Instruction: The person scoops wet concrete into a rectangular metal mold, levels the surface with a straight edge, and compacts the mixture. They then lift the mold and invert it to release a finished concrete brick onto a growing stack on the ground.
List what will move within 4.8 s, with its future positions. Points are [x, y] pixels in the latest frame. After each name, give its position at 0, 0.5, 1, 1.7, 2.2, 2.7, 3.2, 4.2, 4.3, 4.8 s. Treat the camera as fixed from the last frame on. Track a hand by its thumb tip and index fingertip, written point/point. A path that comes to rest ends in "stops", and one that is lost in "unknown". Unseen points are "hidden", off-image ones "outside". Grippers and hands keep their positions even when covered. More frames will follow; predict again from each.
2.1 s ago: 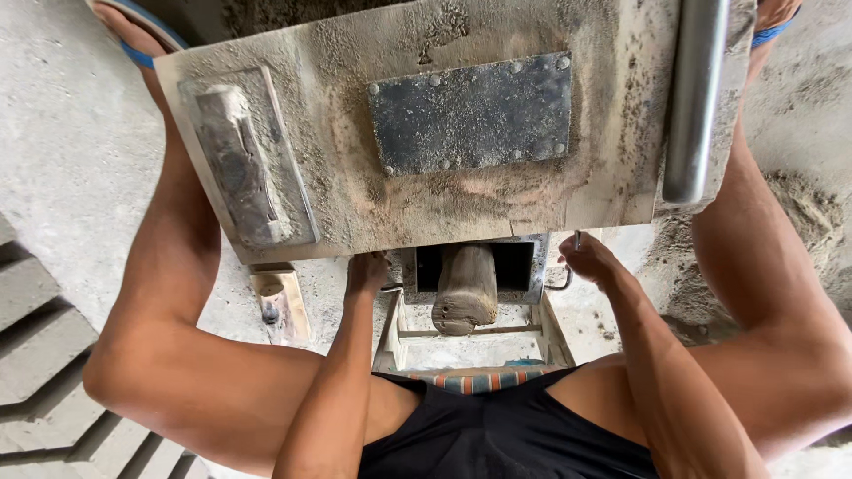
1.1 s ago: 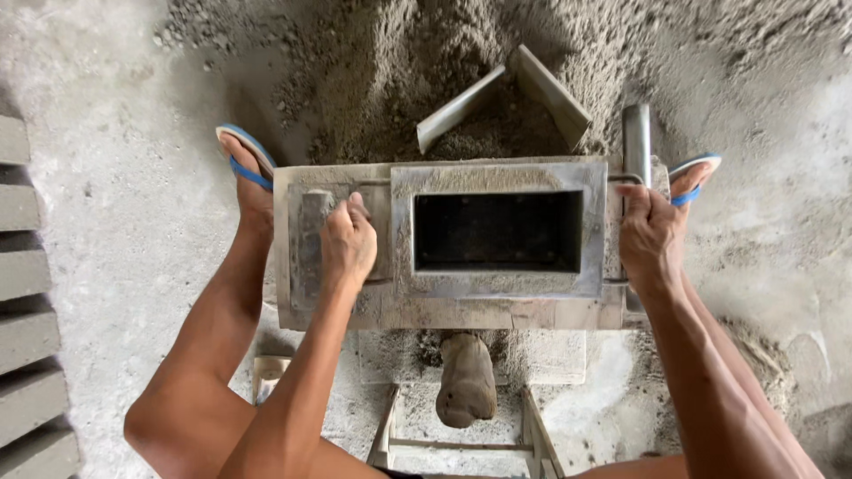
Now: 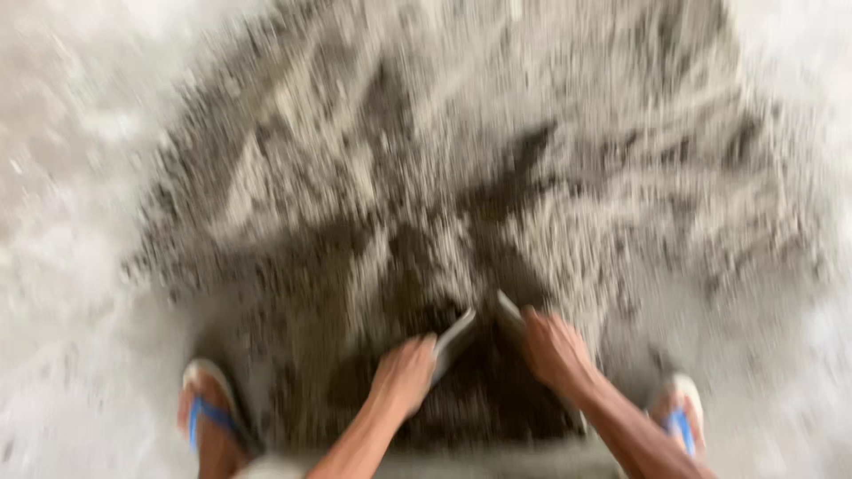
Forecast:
flat scooping board: [450, 342] [298, 142] [337, 227] [382, 332] [391, 361] outside outside [401, 389] [391, 385] outside
flat scooping board: [519, 323] [437, 100] [449, 203] [520, 298] [528, 347] [639, 471] outside [547, 471] [507, 457] outside
left hand: [429, 367]/[424, 366] [299, 162]/[291, 181] [353, 247]/[350, 251] [381, 367]/[379, 360] [392, 400]/[384, 380] outside outside [393, 421]/[390, 398] [386, 415]/[379, 392] outside
right hand: [533, 346]/[533, 327] [445, 120]/[453, 124] [449, 224]/[450, 217] [512, 329]/[526, 341] [524, 381]/[517, 389] outside outside outside [539, 467]/[551, 475] outside

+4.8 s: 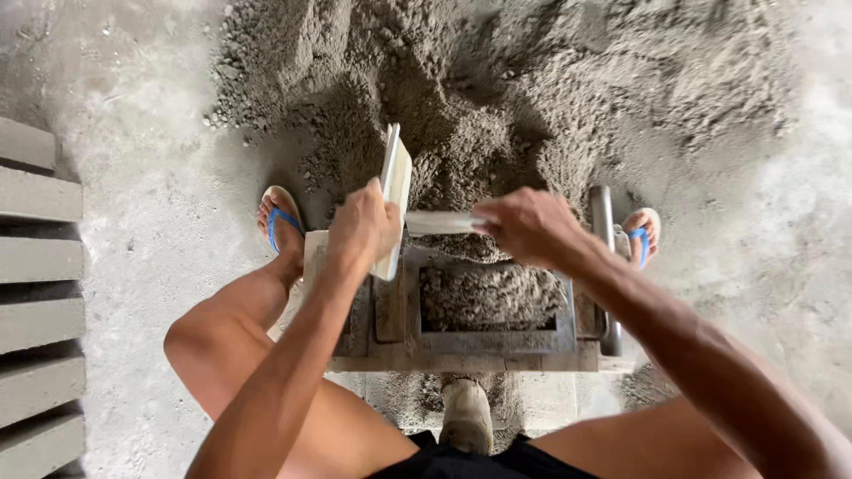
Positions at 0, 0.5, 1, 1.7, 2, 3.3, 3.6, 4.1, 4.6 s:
rectangular metal mold with handles: [489, 299] [489, 299] [489, 299] [489, 299] [489, 299] [489, 299] [489, 299] [489, 299] [491, 276]
flat scooping board: [393, 200] [427, 253] [462, 242] [432, 243] [446, 268] [412, 153] [480, 158] [467, 172] [467, 172]
flat scooping board: [455, 226] [486, 283] [536, 346] [499, 274] [533, 259] [591, 145] [520, 154] [531, 167] [531, 167]
left hand: [389, 216]/[377, 199] [423, 308]/[412, 281] [441, 288]/[450, 261] [430, 301]/[418, 273] [460, 329]/[438, 301] [408, 173]/[399, 155] [463, 182]/[466, 165] [379, 249]/[378, 269] [381, 266]/[376, 276]
right hand: [493, 230]/[479, 229] [529, 293]/[498, 285] [588, 349]/[559, 335] [552, 284]/[516, 268] [560, 305]/[553, 281] [587, 173]/[591, 176] [535, 181]/[538, 167] [614, 259]/[618, 251] [595, 279]/[598, 270]

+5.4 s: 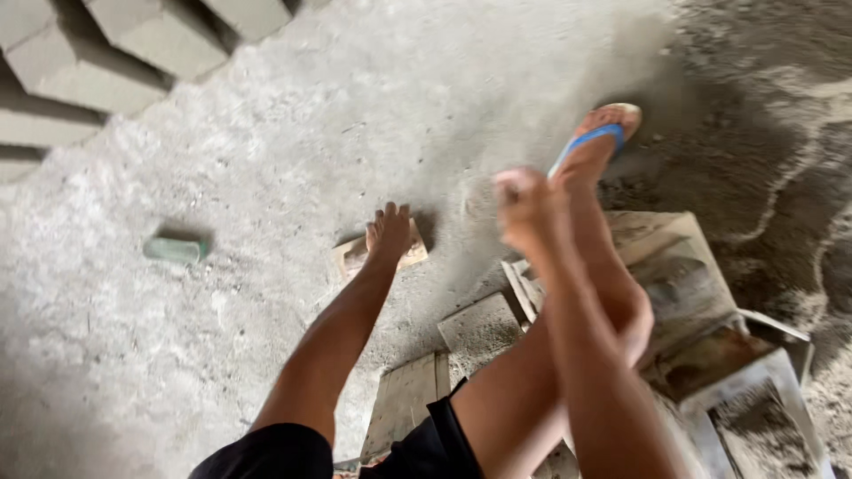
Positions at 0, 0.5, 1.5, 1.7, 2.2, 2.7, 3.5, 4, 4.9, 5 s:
wooden press block with handle: [379, 249] [445, 229] outside outside outside outside outside outside outside outside
left hand: [416, 245]/[405, 219] [437, 246]/[435, 215] outside outside outside [695, 426]/[779, 396] [717, 441]/[787, 401] [722, 444]/[794, 405] [713, 438]/[781, 399] [713, 442]/[781, 397]
right hand: [516, 199]/[505, 200] [561, 202]/[555, 189] outside outside outside outside outside outside outside outside

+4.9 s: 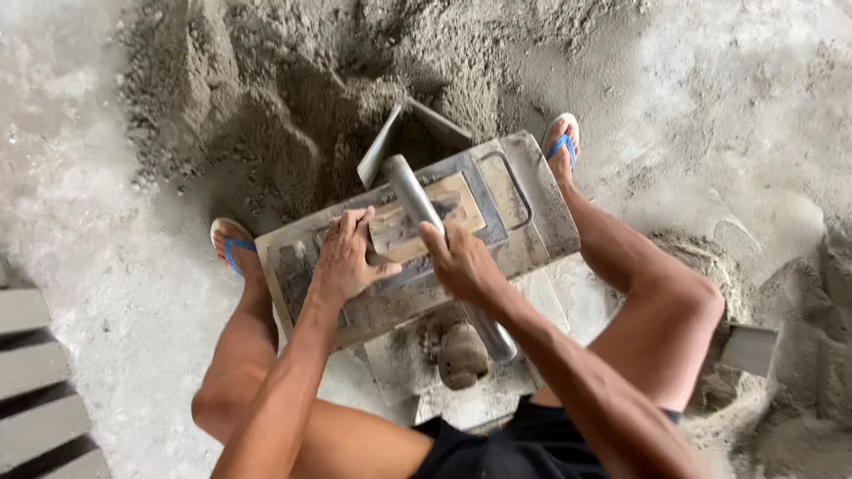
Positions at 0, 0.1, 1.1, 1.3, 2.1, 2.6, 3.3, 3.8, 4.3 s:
wooden press block with handle: [419, 222] [421, 217] [426, 211] [426, 218] [396, 209] [200, 463] hidden hidden hidden
steel pipe: [450, 257] [455, 241] [508, 243] [535, 208] [514, 184] stops
left hand: [398, 274]/[373, 215] [402, 274]/[372, 214] [441, 250]/[410, 195] [449, 242]/[429, 205] [404, 239]/[385, 207] [240, 454]/[202, 450] [233, 295]/[209, 276] [441, 242]/[436, 203] [547, 191]/[516, 157]
right hand: [424, 229]/[431, 252] [430, 228]/[440, 251] [494, 212]/[494, 251] [515, 195]/[530, 214] [431, 231]/[417, 201] [238, 449]/[216, 432] [258, 348]/[234, 322] [447, 211]/[459, 174] [662, 205]/[651, 199]

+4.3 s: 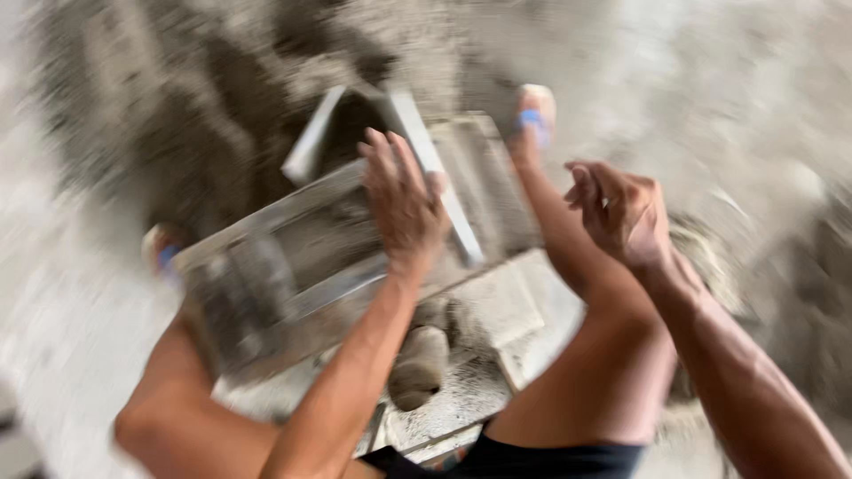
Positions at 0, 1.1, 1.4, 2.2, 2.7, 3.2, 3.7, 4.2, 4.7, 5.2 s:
flat metal scraper: hidden [628, 442] [677, 398] [698, 404] [801, 272] [301, 266] [250, 227] [287, 255] [357, 174] [321, 167]
left hand: [446, 178]/[400, 141] [748, 394]/[727, 370] [752, 383]/[730, 359] [801, 371]/[785, 351] [581, 210]/[592, 170] [262, 258]/[253, 226] [137, 303]/[141, 258] [231, 270]/[227, 234] [249, 262]/[237, 228] [240, 261]/[232, 226]
right hand: [576, 184]/[566, 177] [632, 460]/[629, 460] [661, 398]/[663, 398] [672, 411]/[676, 426] [717, 302]/[747, 301] [345, 286]/[362, 270] [331, 215]/[352, 209] [327, 247]/[350, 185] [404, 179]/[423, 152] [376, 177]/[380, 152]

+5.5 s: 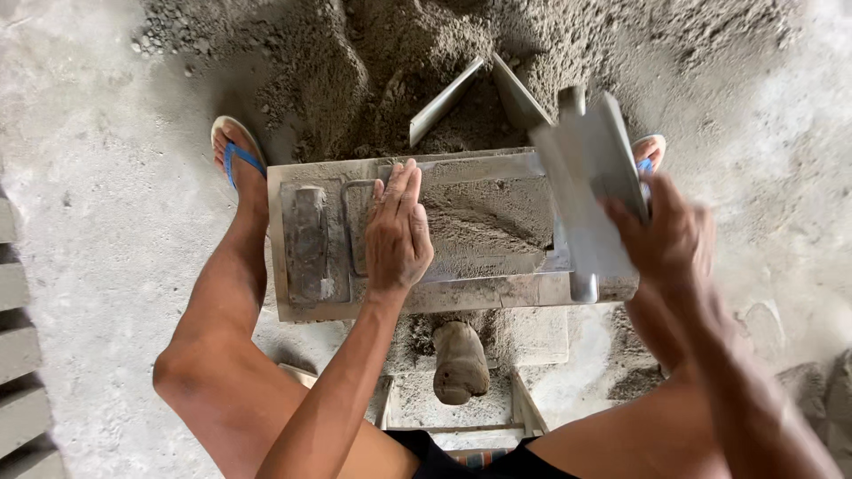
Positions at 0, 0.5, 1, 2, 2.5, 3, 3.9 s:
flat metal scraper: [592, 186] [427, 248] [579, 225] [542, 216] [548, 221] [568, 196] outside
left hand: [417, 214]/[420, 176] [339, 229]/[348, 183] [427, 221]/[427, 182] [352, 229]/[360, 184] [418, 225]/[417, 187] [425, 225]/[424, 185] [851, 439]/outside
right hand: [578, 208]/[602, 177] [447, 254]/[474, 239] [580, 239]/[628, 203] [515, 232]/[549, 221] [548, 234]/[592, 199] [582, 204]/[600, 189] outside

